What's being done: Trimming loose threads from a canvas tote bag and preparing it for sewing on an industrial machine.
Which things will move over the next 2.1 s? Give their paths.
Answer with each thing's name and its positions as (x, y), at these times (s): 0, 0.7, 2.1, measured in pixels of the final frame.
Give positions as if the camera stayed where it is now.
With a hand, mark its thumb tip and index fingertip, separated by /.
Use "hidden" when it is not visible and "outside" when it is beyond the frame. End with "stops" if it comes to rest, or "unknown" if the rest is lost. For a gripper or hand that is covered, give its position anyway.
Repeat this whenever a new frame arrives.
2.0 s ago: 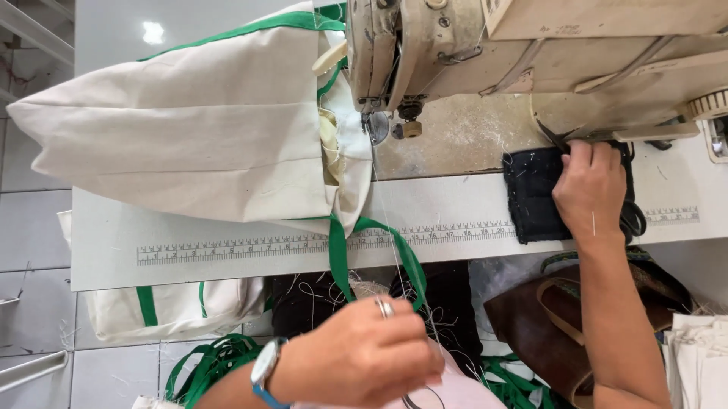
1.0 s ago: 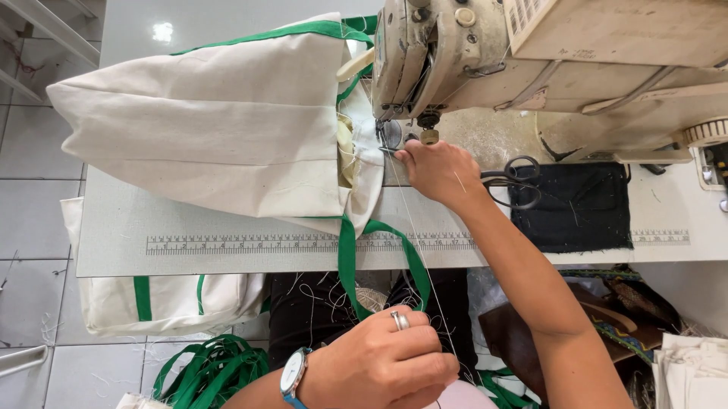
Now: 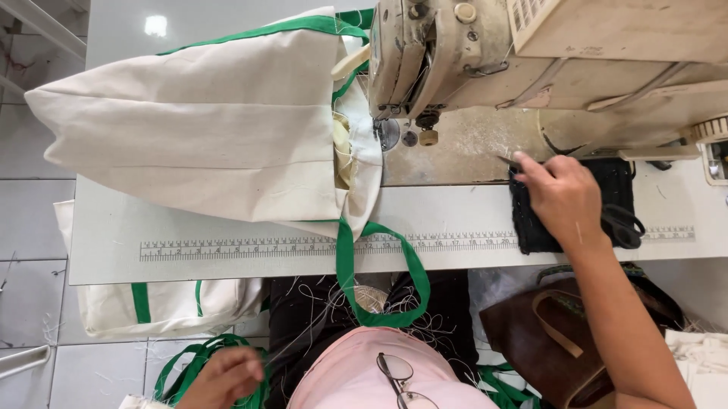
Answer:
left hand: (260, 367)/(261, 384) (360, 184)/(369, 181) (363, 159)/(365, 153)
right hand: (515, 173)/(511, 158) (382, 140)/(382, 133) (414, 134)/(425, 134)

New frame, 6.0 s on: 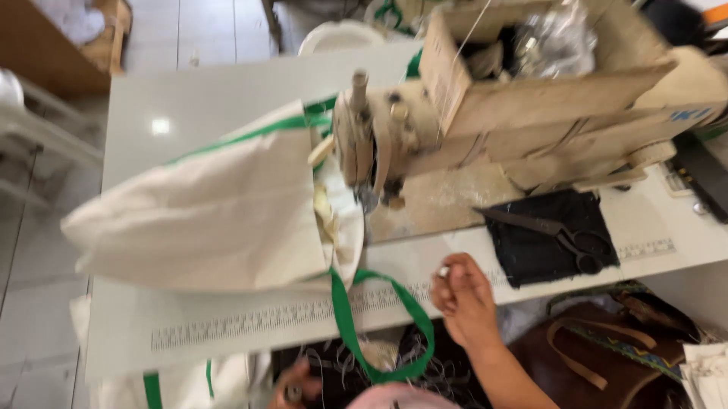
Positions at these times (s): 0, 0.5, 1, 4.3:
metal bobbin case: (293, 393) (383, 287) (411, 278) (464, 377)
bobbin wound with white thread: (444, 272) (432, 249) (409, 287) hidden
dark empty metal bobbin: hidden (430, 269) (448, 284) hidden
left hand: (302, 385)/(300, 351) (370, 289)/(385, 257) (412, 298)/(405, 268) (438, 389)/(442, 354)
right hand: (456, 272)/(443, 270) (440, 243)/(424, 254) (415, 288)/(429, 282) outside/(485, 369)

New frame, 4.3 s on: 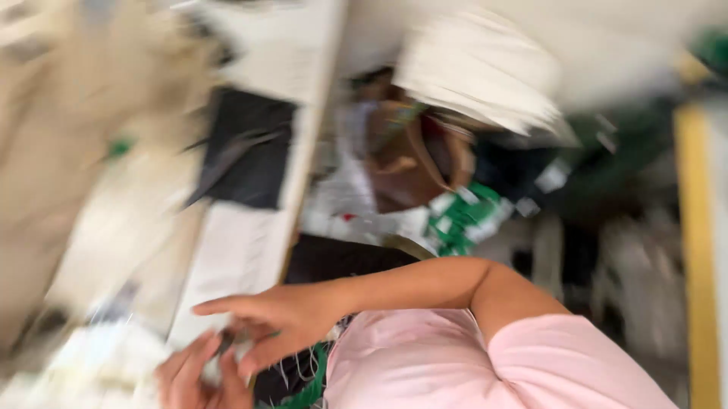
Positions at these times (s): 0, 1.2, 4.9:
metal bobbin case: (225, 339) (152, 387) hidden
left hand: (244, 357)/(207, 348) (161, 392)/(128, 400) unknown
right hand: (248, 366)/(210, 324) (122, 387)/(129, 376) (673, 271)/(690, 273)

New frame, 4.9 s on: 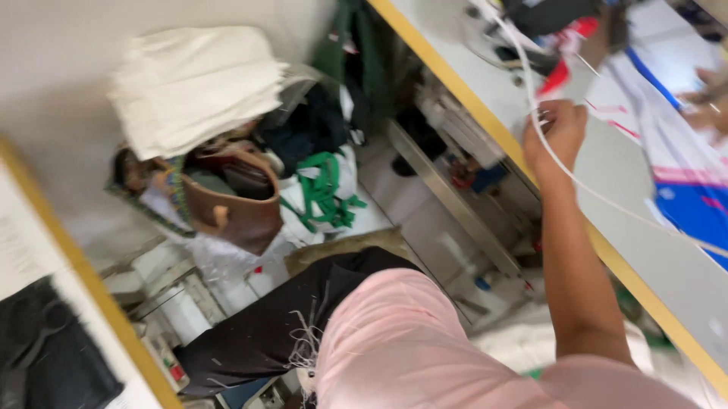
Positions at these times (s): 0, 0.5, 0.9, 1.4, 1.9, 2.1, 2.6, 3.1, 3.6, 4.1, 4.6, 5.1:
right hand: (535, 116)/(545, 110) (16, 262)/outside outside outside outside outside outside outside outside outside outside outside

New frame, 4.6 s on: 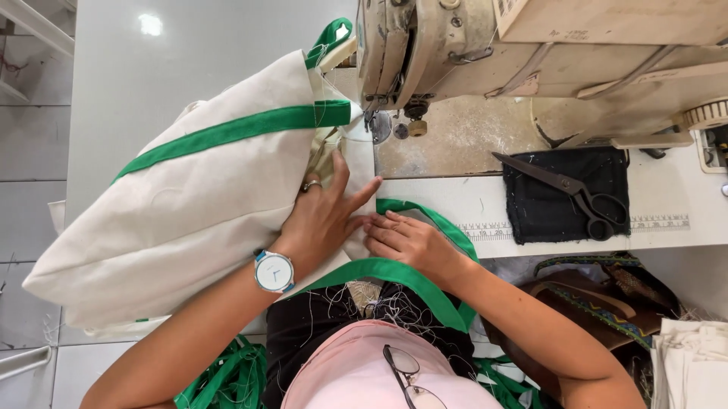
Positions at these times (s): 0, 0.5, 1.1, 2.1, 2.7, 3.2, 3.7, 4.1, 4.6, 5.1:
white canvas tote bag with green handles: (205, 199) (203, 188) (208, 162) (207, 104) (235, 85) (195, 114) (264, 143) (258, 131) (263, 124) (234, 143)
left hand: (368, 214)/(383, 176) (354, 207)/(355, 179) (350, 172)/(360, 153) (343, 149)/(361, 126) (350, 146)/(362, 131) (326, 144)/(293, 145) (375, 257)/(360, 252) (359, 197)/(352, 164) (301, 105)/(276, 74) (261, 77)/(200, 62)
right hand: (368, 249)/(368, 239) (374, 230)/(366, 226) (372, 200)/(365, 196) (449, 172)/(436, 163) (695, 156)/(702, 151) outside/(713, 193) (378, 223)/(376, 220) (378, 219)/(378, 221) (387, 220)/(375, 222) (364, 220)/(366, 223)

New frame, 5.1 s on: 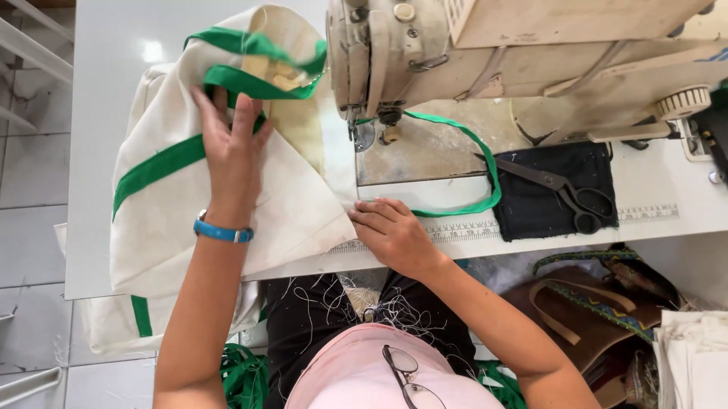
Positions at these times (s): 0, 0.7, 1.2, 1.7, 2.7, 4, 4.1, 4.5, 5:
white canvas tote bag with green handles: (222, 159) (229, 162) (220, 114) (216, 133) (215, 110) (204, 123) (199, 117) (195, 119) (181, 105)
left hand: (244, 96)/(187, 85) (327, 167)/(315, 117) (317, 105)/(314, 63) (303, 283)/(290, 266) (335, 172)/(335, 168) (378, 231)/(364, 226) (356, 221)/(332, 209) (352, 231)/(346, 207) (352, 186)/(329, 172)
right hand: (349, 227)/(352, 229) (354, 212)/(359, 214) (358, 169)/(348, 164) (349, 178)/(349, 174) (348, 206)/(341, 202) (336, 250)/(336, 247) (340, 242)/(340, 239) (346, 241)/(349, 242) (353, 191)/(350, 192)

